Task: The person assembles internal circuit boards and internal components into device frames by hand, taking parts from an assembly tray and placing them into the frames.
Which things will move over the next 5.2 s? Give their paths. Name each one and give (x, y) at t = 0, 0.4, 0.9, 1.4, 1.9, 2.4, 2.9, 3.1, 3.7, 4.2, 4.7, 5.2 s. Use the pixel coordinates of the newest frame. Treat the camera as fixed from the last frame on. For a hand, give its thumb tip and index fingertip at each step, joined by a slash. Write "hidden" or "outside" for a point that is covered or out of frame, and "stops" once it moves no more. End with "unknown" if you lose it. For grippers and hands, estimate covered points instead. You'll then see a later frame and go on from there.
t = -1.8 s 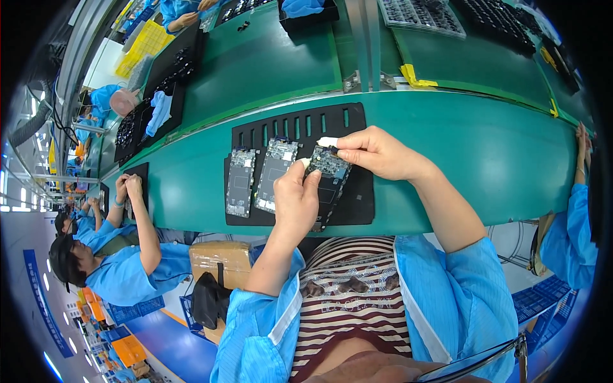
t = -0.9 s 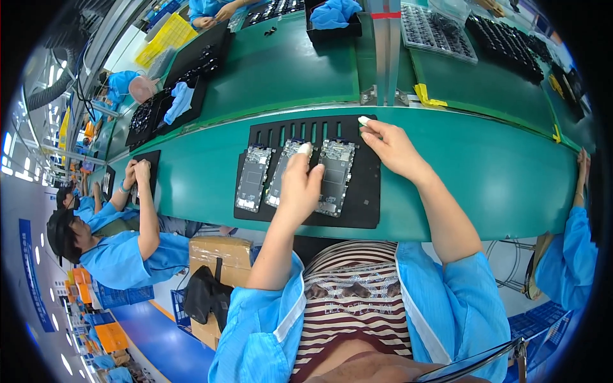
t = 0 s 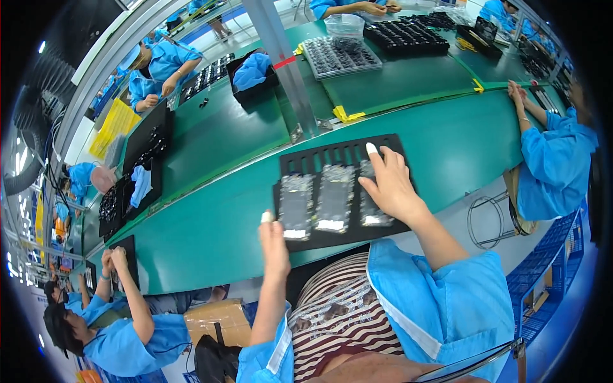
black slotted tray: (343, 191) (409, 171) (455, 148) (468, 131) (506, 110) stops
phone circuit board: (374, 194) (438, 169) (480, 148) (490, 130) hidden hidden hidden hidden hidden hidden hidden hidden
black foam tray: (125, 263) (125, 263) (125, 263) (125, 263) (185, 246) (249, 225) (264, 215) stops
phone circuit board: hidden hidden (153, 261) (153, 261) (160, 270) (228, 234) (251, 204) (255, 192) (299, 194) (300, 197) (302, 201) (305, 204)
phone circuit board: hidden hidden (143, 269) (143, 269) (152, 275) (225, 243) (248, 231) stops
phone circuit board: hidden hidden (134, 259) (134, 259) (140, 264) (199, 235) (224, 220) stops
left hand: (271, 222)/(266, 213) (329, 213)/(318, 192) (323, 221)/(316, 200) (335, 228)/(320, 205) (222, 229)/(204, 241) (338, 207)/(304, 191) (285, 211)/(279, 208) (274, 211)/(272, 213) (304, 221)/(306, 213) (302, 222)/(304, 215) (305, 218)/(305, 216) (304, 215)/(301, 218)
right hand: (367, 180)/(374, 147) (342, 208)/(334, 188) (403, 163)/(400, 146) (444, 149)/(440, 134) (412, 155)/(401, 138) (338, 162)/(324, 144) (330, 162)/(320, 149) (327, 162)/(317, 150) (317, 187)/(304, 192) (318, 187)/(304, 189) (317, 192)/(303, 189) (316, 193)/(304, 189)

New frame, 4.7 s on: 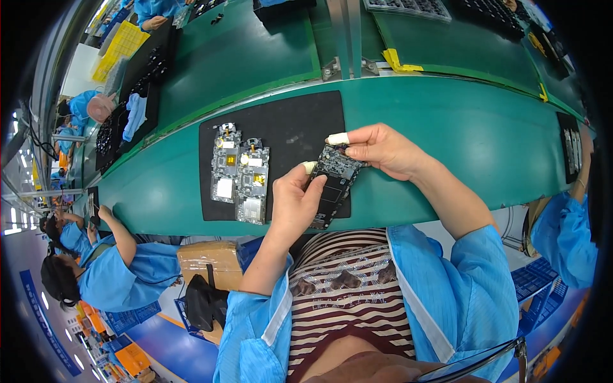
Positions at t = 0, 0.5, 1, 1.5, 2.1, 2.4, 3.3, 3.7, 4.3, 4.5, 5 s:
phone circuit board: (330, 185) (331, 183) (332, 182) (334, 183) (328, 178) (318, 167) (324, 137) stops
phone circuit board: (252, 181) (252, 181) (252, 181) (252, 181) (252, 181) (252, 181) (308, 190) (321, 195) (321, 192) (321, 191) (326, 185)
left hand: (323, 177)/(324, 175) (323, 173)/(319, 175) (323, 169)/(317, 176) (322, 169)/(318, 174) (318, 159)/(321, 152) (310, 146)/(300, 136) (293, 170)/(297, 177) (316, 180)/(322, 172) (313, 177)/(314, 175) (311, 176)/(312, 169) (315, 172)/(314, 169)
right hand: (346, 153)/(329, 142) (345, 152)/(330, 142) (345, 148)/(332, 141) (345, 152)/(333, 150) (351, 122)/(336, 111) (362, 112)/(352, 100) (348, 140)/(328, 128) (345, 152)/(326, 153) (348, 149)/(326, 143) (346, 149)/(324, 142) (344, 148)/(323, 138)

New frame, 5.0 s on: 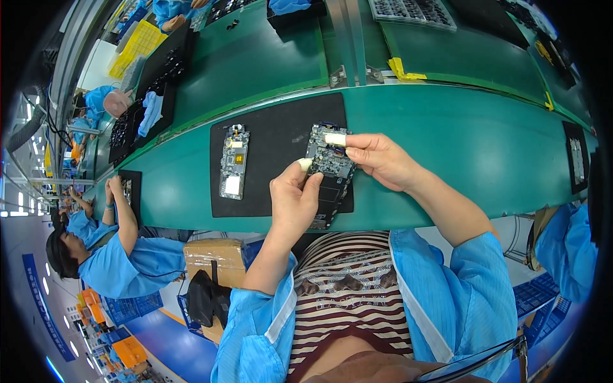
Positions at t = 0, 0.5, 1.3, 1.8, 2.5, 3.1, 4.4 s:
black foam tray: (281, 157) (281, 157) (281, 157) (281, 157) (281, 157) (279, 158) (363, 159)
phone circuit board: (329, 187) (329, 185) (329, 185) (330, 181) (287, 170) (387, 171) (387, 171)
phone circuit board: (234, 162) (234, 162) (234, 162) (234, 162) (234, 162) (236, 160) (337, 167)
left hand: (318, 174)/(317, 171) (319, 172)/(320, 171) (320, 169)/(318, 171) (320, 167)/(315, 172) (281, 147)/(286, 140) (222, 153)/(209, 152) (324, 163)/(319, 166)
right hand: (346, 151)/(327, 141) (347, 149)/(328, 141) (349, 145)/(330, 138) (346, 148)/(330, 141) (352, 144)/(345, 113) (357, 135)/(362, 104) (362, 128)/(348, 120)

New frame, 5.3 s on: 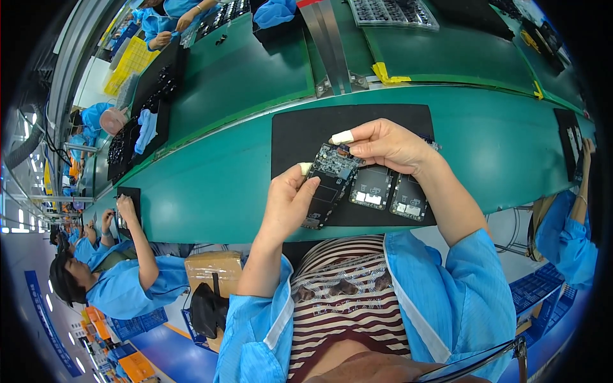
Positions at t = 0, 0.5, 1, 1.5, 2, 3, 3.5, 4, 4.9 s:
black foam tray: (352, 165) (352, 165) (352, 165) (352, 165) (407, 154) (525, 138) (571, 146) stops
phone circuit board: (414, 187) (414, 187) (414, 187) (414, 187) (468, 167) (555, 152) hidden hidden hidden
phone circuit board: (374, 177) (374, 177) (374, 177) (374, 177) (435, 158) (542, 145) hidden hidden hidden
phone circuit board: (328, 184) (328, 180) (325, 185) (311, 166) (361, 149) (517, 134) hidden hidden hidden
left hand: (317, 177)/(321, 177) (318, 174)/(312, 183) (317, 177)/(313, 181) (288, 155)/(273, 141) (315, 174)/(319, 164) (369, 186)/(373, 170) (396, 192)/(389, 168) (393, 186)/(384, 171) (216, 176)/(189, 187)
right hand: (351, 149)/(334, 140) (345, 147)/(330, 141) (342, 165)/(333, 160) (357, 132)/(348, 108) (361, 207)/(352, 181) (495, 135)/(496, 122) (393, 117)/(380, 98) (354, 117)/(349, 109) (356, 130)/(348, 122)

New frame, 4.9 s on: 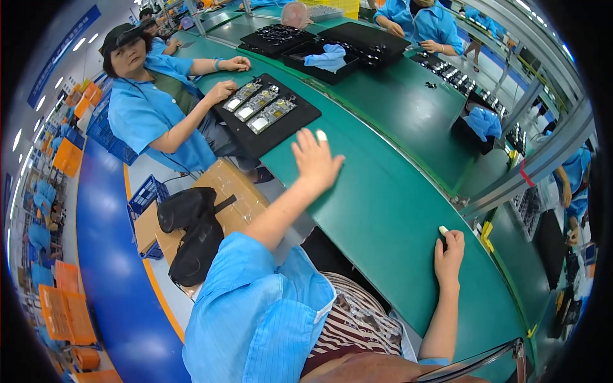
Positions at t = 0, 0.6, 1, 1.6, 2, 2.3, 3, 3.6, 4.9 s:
black foam tray: (267, 114) (340, 170) (379, 211) stops
phone circuit board: (271, 114) (357, 176) (413, 218) (421, 245) (423, 253) (423, 251) (422, 251) (419, 251) (433, 229)
phone circuit board: (257, 102) (333, 155) (381, 200) (381, 198) (381, 198) (381, 198) (381, 198) (381, 198) (384, 190)
left hand: (338, 152)/(316, 132) (402, 225)/(383, 199) (418, 248)/(420, 218) (407, 231)/(405, 230) (406, 241)/(410, 241) (406, 240)/(410, 240) (405, 240)/(403, 240) (404, 238)/(400, 237) (381, 206)/(376, 195)
right hand: (441, 242)/(444, 233) (441, 242)/(445, 233) (453, 238)/(455, 232) (444, 236)/(437, 223) (440, 244)/(429, 236) (439, 248)/(433, 234) (436, 249)/(435, 234) (433, 248)/(431, 240) (442, 240)/(448, 226)

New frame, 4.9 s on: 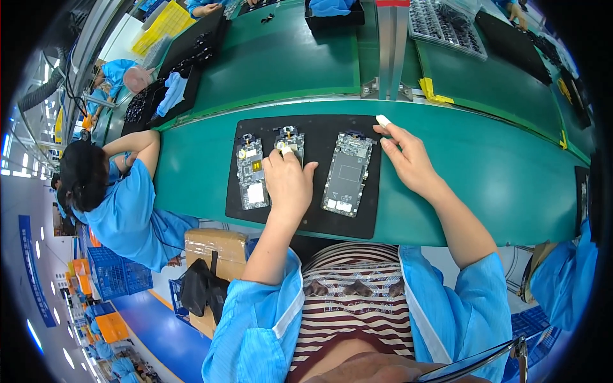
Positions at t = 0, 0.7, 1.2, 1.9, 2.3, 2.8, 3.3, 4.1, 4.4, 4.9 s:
black foam tray: (306, 175) (306, 175) (306, 175) (306, 175) (306, 175) (306, 175) (306, 175) (306, 175) (306, 175) (345, 168)
phone circuit board: (348, 174) (348, 174) (348, 174) (348, 174) (348, 174) (348, 174) (348, 174) (348, 174) (348, 174) (399, 170)
phone circuit board: (288, 153) (339, 196) (342, 195) (343, 191) (342, 195) (338, 199) (341, 194) (305, 164) (308, 163) (360, 158)
left hand: (305, 164)/(290, 160) (332, 183)/(338, 173) (334, 183)/(339, 177) (339, 179)/(333, 183) (334, 181)/(329, 186) (336, 183)/(337, 182) (337, 178)/(336, 179) (301, 143)/(302, 138) (261, 154)/(243, 141) (297, 175)/(271, 161)
right hand: (384, 141)/(381, 121) (373, 152)/(356, 156) (371, 161)/(358, 157) (367, 168)/(356, 160) (368, 177)/(370, 178) (366, 183)/(359, 178) (368, 173)/(358, 163) (382, 143)/(374, 125) (384, 145)/(376, 125) (402, 153)/(393, 129)

